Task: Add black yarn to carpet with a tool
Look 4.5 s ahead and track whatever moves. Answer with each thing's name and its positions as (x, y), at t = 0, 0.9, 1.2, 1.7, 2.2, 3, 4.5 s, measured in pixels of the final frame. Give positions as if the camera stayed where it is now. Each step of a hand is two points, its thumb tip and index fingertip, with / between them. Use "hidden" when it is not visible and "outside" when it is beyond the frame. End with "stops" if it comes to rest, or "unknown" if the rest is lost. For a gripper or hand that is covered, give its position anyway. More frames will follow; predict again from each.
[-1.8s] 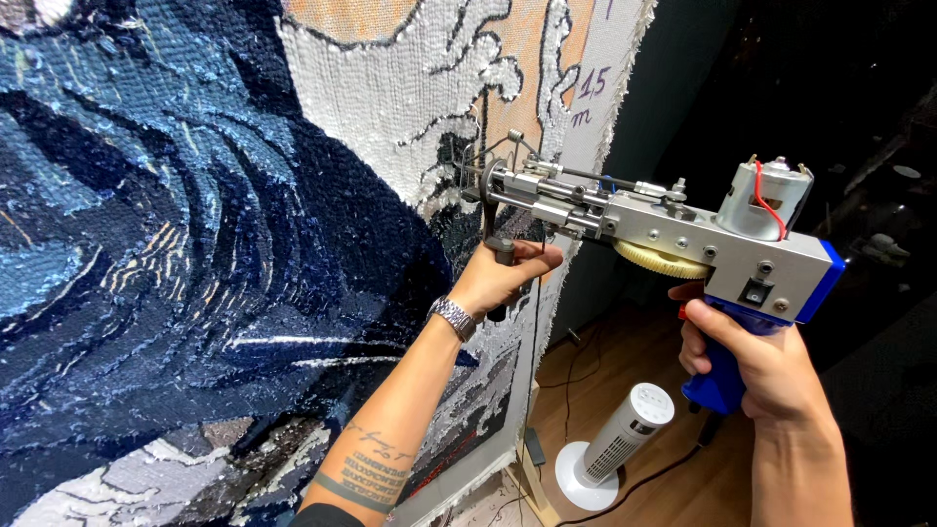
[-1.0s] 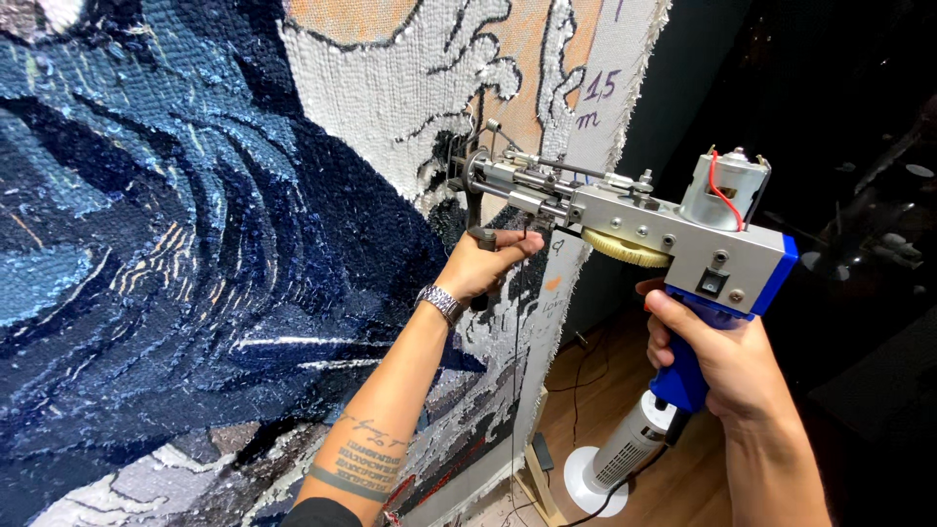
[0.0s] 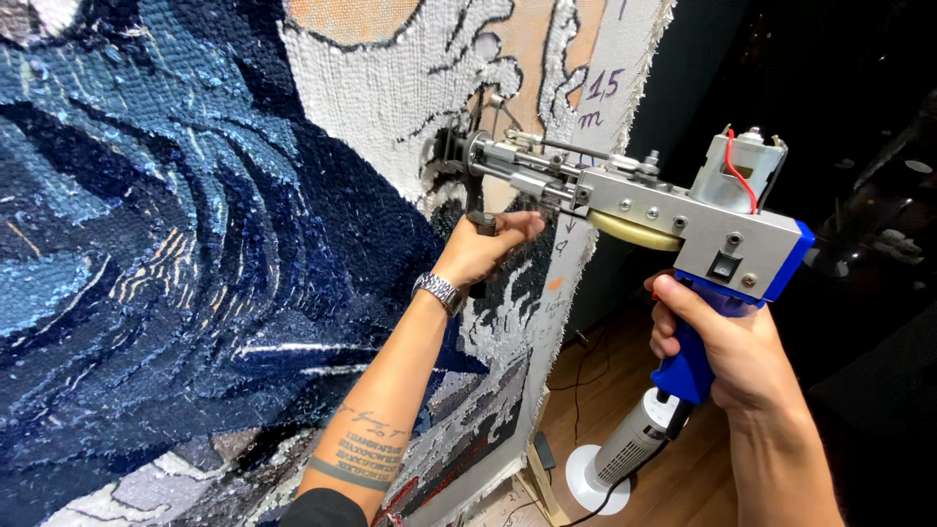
silver and blue tufting gun: (656, 214) (699, 226) (726, 229) (683, 236) (673, 234) (640, 232) (754, 235)
left hand: (528, 234)/(537, 218) (554, 230)/(565, 239) (565, 238)/(574, 238) (545, 257)/(556, 260) (553, 256)/(552, 253) (531, 237)/(526, 246) (594, 241)/(602, 243)
right hand: (658, 283)/(656, 290) (707, 296)/(684, 290) (734, 303)/(705, 292) (695, 304)/(674, 299) (683, 302)/(668, 297) (642, 297)/(637, 303) (762, 305)/(730, 297)

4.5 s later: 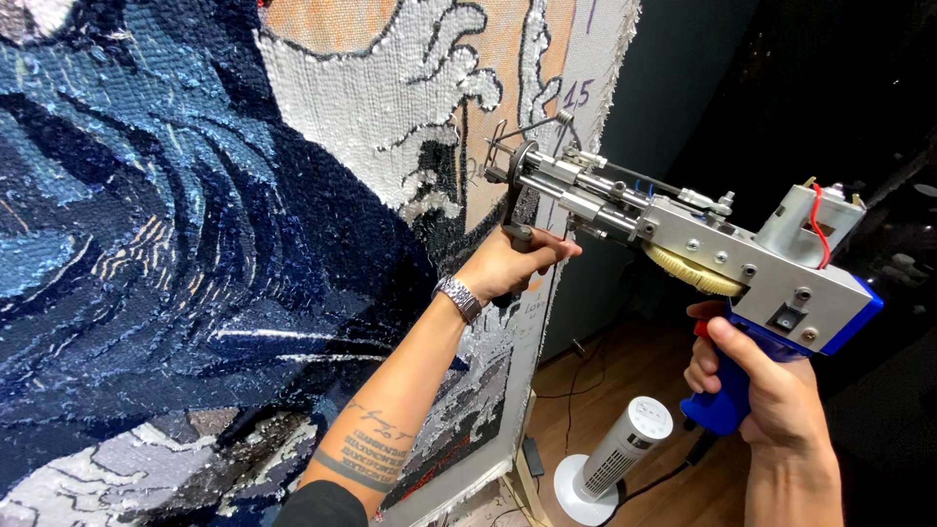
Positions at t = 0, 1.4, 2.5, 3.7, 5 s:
silver and blue tufting gun: (714, 255) (646, 275) (630, 269) (618, 263) (628, 232)
left hand: (565, 249)/(574, 252) (544, 283)/(506, 304) (530, 271)/(531, 276) (528, 265)/(525, 265) (529, 230)/(525, 226)
right hand: (714, 322)/(689, 313) (656, 332)/(650, 331) (634, 324)/(635, 322) (624, 316)/(629, 316) (630, 283)/(639, 289)

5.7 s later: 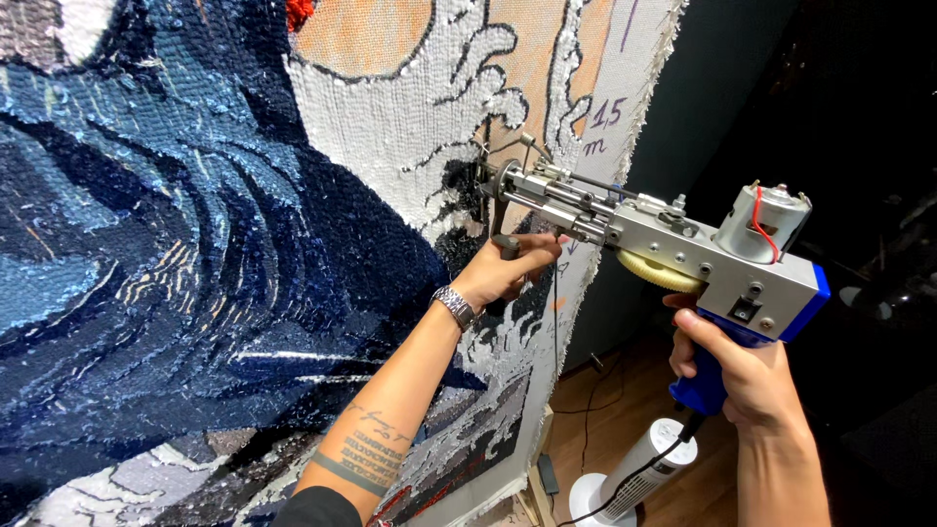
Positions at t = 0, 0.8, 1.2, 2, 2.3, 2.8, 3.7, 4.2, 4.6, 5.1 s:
silver and blue tufting gun: (679, 256) (715, 290) (688, 306) (668, 299) (643, 290) (646, 292) (652, 273) (658, 257) (672, 257) (692, 269)
left hand: (551, 254)/(557, 242) (579, 293)/(575, 294) (572, 319)/(574, 315) (563, 307)/(553, 315) (549, 290)/(544, 284) (550, 285)/(549, 271) (549, 267)/(546, 255) (551, 251)/(550, 239) (553, 250)/(550, 234) (566, 249)/(549, 220)
right hand: (682, 315)/(680, 303) (718, 353)/(700, 342) (697, 370)/(685, 364) (674, 359)/(666, 356) (649, 346)/(655, 344) (651, 341)/(660, 347) (657, 327)/(664, 329) (661, 309)/(664, 311) (671, 311)/(662, 299) (693, 327)/(683, 314)

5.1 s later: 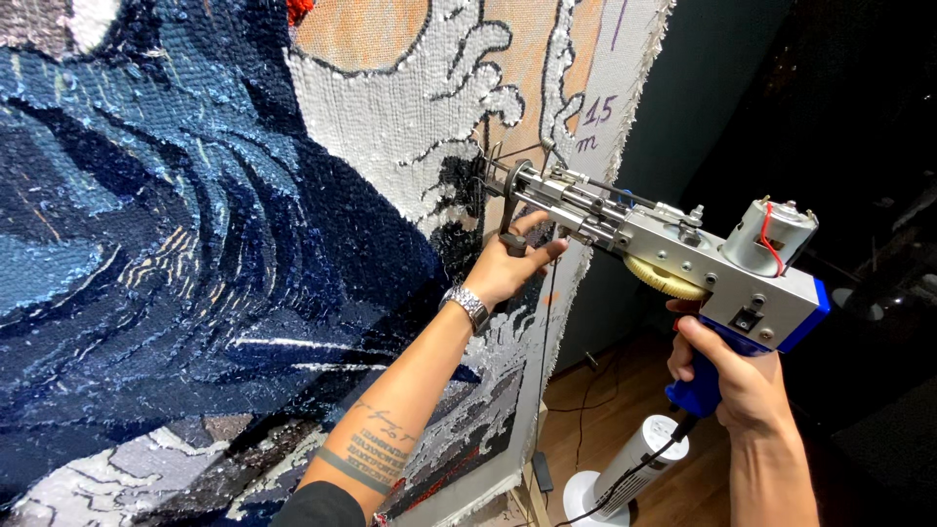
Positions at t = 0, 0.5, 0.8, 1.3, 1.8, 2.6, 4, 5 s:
silver and blue tufting gun: (685, 263) (722, 269) (746, 279) (747, 292) (701, 303) (671, 306) (647, 280) (652, 258)
left hand: (562, 242)/(547, 214) (581, 243)/(590, 241) (592, 258)/(598, 263) (602, 279)/(594, 282) (574, 296)/(572, 296) (563, 305)/(563, 304) (548, 269)/(550, 263) (547, 247)/(544, 241)
right hand: (684, 319)/(675, 307) (717, 326)/(698, 312) (739, 339)/(716, 321) (742, 353)/(721, 337) (703, 360)/(698, 351) (674, 362)/(668, 356) (643, 333)/(647, 328) (649, 315)/(645, 316)

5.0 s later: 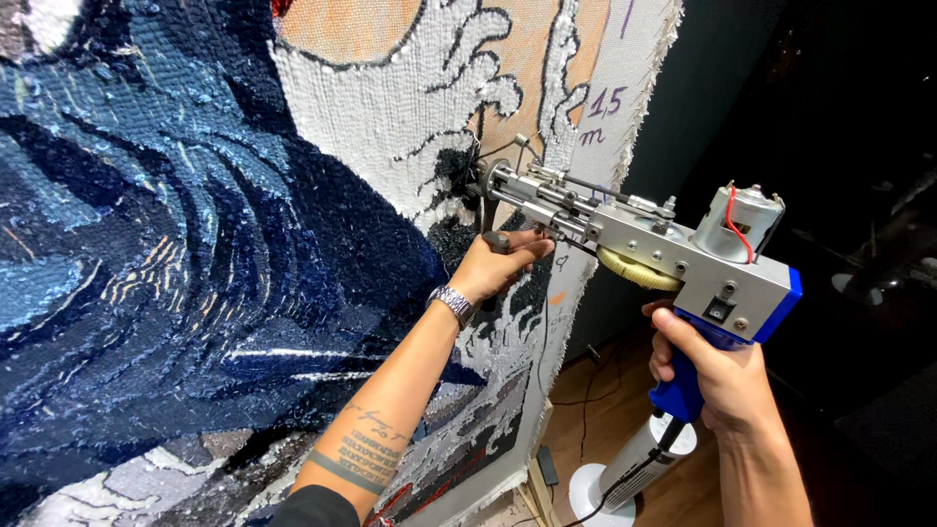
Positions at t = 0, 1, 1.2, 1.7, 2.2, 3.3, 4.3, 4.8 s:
silver and blue tufting gun: (657, 253) (665, 239) (667, 235) (687, 219) (728, 248) (717, 270) (676, 255) (676, 248)
left hand: (548, 245)/(543, 239) (552, 227)/(533, 259) (552, 223)/(553, 223) (557, 201)/(558, 203) (581, 226)/(596, 219) (579, 278)/(581, 279) (562, 258)/(565, 255) (561, 249)/(569, 233)
right hand: (657, 314)/(653, 314) (664, 300)/(673, 308) (667, 296)/(680, 302) (686, 281)/(695, 277) (725, 309)/(719, 296) (720, 333)/(709, 320) (677, 321)/(685, 312) (675, 311)/(686, 312)

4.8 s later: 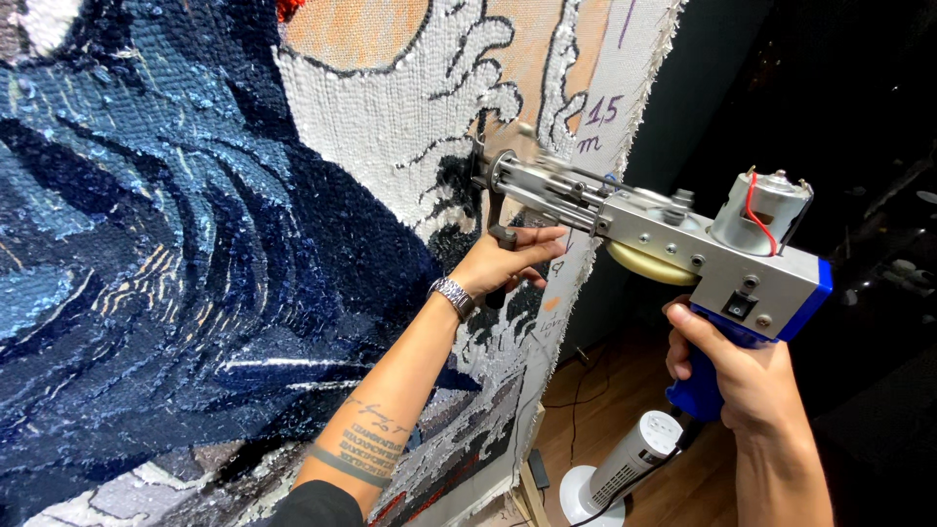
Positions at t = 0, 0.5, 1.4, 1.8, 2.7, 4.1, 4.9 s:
silver and blue tufting gun: (672, 247) (713, 259) (747, 256) (727, 251) (783, 253) (748, 258) (732, 247)
left hand: (559, 249)/(565, 234) (574, 245)/(587, 244) (592, 267)/(582, 265) (577, 269)/(568, 270) (486, 150)/(509, 153) (580, 261)/(584, 252) (573, 266)/(571, 268)
right hand: (673, 309)/(683, 310) (713, 322)/(712, 302) (745, 325)/(719, 309) (728, 320)/(706, 306) (782, 318)/(751, 307) (755, 329)/(724, 314) (738, 320)/(741, 303)

